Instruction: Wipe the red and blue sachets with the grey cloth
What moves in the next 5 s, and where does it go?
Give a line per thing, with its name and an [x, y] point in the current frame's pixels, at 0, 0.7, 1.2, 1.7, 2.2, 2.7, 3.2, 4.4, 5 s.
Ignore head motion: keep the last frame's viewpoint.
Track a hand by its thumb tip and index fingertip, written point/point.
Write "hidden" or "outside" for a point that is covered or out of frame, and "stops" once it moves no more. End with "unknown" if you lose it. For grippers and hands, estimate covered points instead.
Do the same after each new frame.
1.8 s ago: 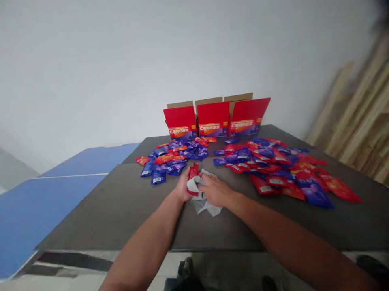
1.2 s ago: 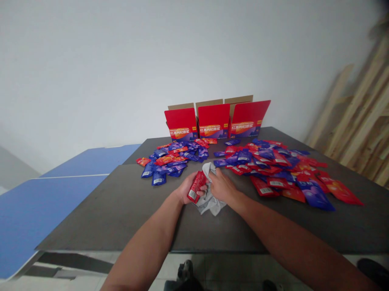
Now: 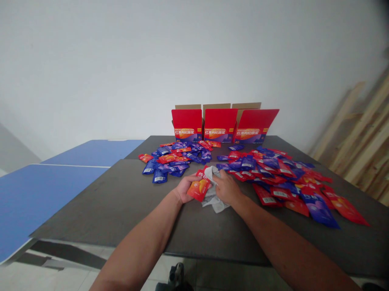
grey cloth: [214, 195] [204, 196] [212, 195] [203, 198] [205, 198] [205, 197] [201, 195] stops
red sachet: [200, 186] [195, 177] [200, 186] [195, 179] [198, 186] [197, 183] [199, 160] hidden hidden
left hand: [202, 180]/[207, 173] [192, 167]/[205, 172] [202, 172]/[211, 179] [195, 168]/[204, 173] [204, 174]/[207, 180] [199, 173]/[205, 176] [204, 164]/[204, 156] [186, 167]/[187, 163] [188, 172]/[183, 162]
right hand: [218, 185]/[210, 176] [206, 196]/[195, 191] [216, 186]/[211, 174] [207, 196]/[197, 187] [206, 191]/[202, 178] [209, 186]/[207, 180] [207, 188]/[204, 185] stops

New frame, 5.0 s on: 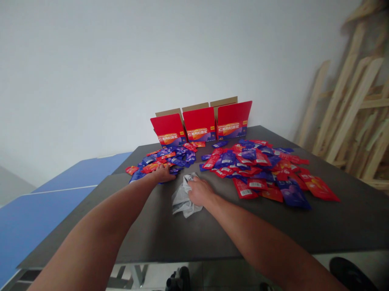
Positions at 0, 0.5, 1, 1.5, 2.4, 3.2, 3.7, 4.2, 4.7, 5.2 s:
grey cloth: [185, 198] [184, 197] [185, 203] [186, 208] [198, 193] [189, 204] [194, 201] [184, 207] [188, 204] [191, 199]
blue sachet: hidden [173, 171] [168, 184] [173, 186] [178, 195] [177, 192] [177, 193] [176, 186] [179, 195] [173, 184]
left hand: [175, 178]/[170, 168] [180, 171]/[174, 164] [164, 175]/[175, 174] [173, 181]/[180, 173] [179, 188]/[188, 182] [178, 178]/[185, 185] [179, 179]/[186, 187] [175, 176]/[182, 185] [183, 179]/[186, 189] [173, 175]/[178, 176]

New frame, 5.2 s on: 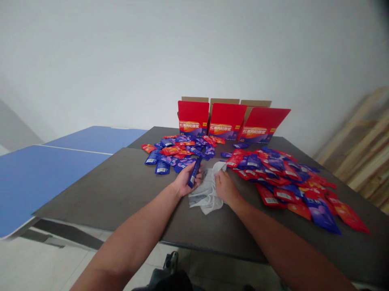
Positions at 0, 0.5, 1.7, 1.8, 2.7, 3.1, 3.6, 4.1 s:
grey cloth: [207, 191] [205, 192] [212, 190] [207, 193] [207, 196] [210, 192] [201, 197] [206, 195]
blue sachet: [194, 172] [193, 169] [197, 177] [195, 176] [200, 184] [197, 177] [200, 176] [202, 186]
left hand: [196, 163]/[202, 166] [189, 162]/[196, 160] [198, 165]/[208, 169] [196, 163]/[206, 168] [205, 168]/[210, 181] [198, 163]/[207, 173] [202, 166]/[208, 178] [211, 173]/[209, 181]
right hand: [216, 175]/[214, 175] [212, 179]/[206, 172] [218, 175]/[214, 171] [211, 182]/[206, 176] [212, 179]/[208, 173] [216, 174]/[211, 172] [203, 189]/[199, 187] [211, 176]/[207, 172]

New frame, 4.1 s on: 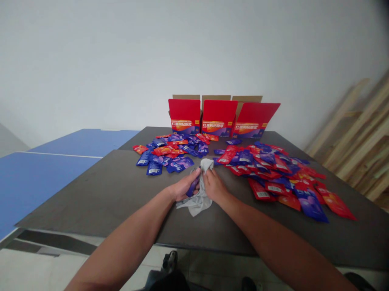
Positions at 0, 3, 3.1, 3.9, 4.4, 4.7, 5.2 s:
grey cloth: [199, 194] [191, 190] [191, 190] [198, 193] stops
blue sachet: hidden [184, 160] [185, 162] [192, 169] [191, 169] [187, 166] [193, 173]
left hand: [202, 171]/[201, 179] [184, 164]/[183, 158] [185, 167]/[184, 161] [193, 173]/[192, 165] [188, 161]/[196, 163] [183, 157]/[196, 158] [191, 162]/[202, 160]
right hand: [204, 174]/[200, 170] [200, 176]/[200, 175] [198, 175]/[201, 172] [200, 177]/[197, 172] [201, 181]/[195, 175] [202, 185]/[195, 181] [205, 183]/[195, 175]

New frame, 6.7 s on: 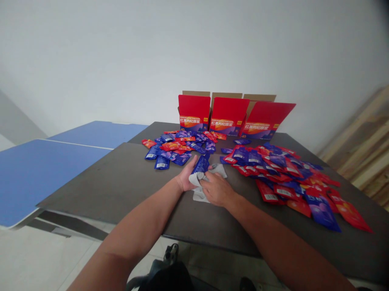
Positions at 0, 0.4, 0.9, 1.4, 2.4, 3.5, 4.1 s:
blue sachet: [201, 167] [202, 174] [202, 172] [194, 160] [203, 176] stops
left hand: [197, 156]/[210, 167] [205, 161]/[212, 171] [203, 163]/[210, 168] [195, 158]/[196, 155] [204, 164]/[211, 167] [198, 155]/[211, 169] [212, 175]/[210, 174]
right hand: [203, 187]/[196, 181] [213, 175]/[210, 167] [218, 172]/[216, 167] [216, 173]/[212, 165] [216, 175]/[210, 167] [208, 181]/[202, 174] [215, 172]/[213, 164]

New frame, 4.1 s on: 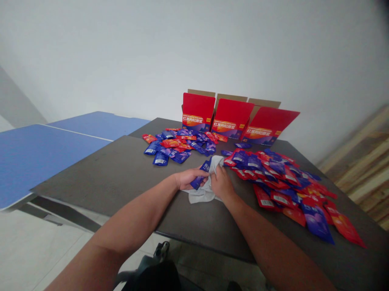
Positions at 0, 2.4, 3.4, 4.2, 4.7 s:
grey cloth: [206, 185] [198, 184] [198, 184] [199, 189] [206, 186]
blue sachet: hidden hidden [188, 159] [195, 168] [199, 174]
right hand: [214, 173]/[212, 165] [210, 174]/[207, 171] [208, 174]/[206, 167] [206, 182]/[198, 173] [211, 179]/[207, 169]

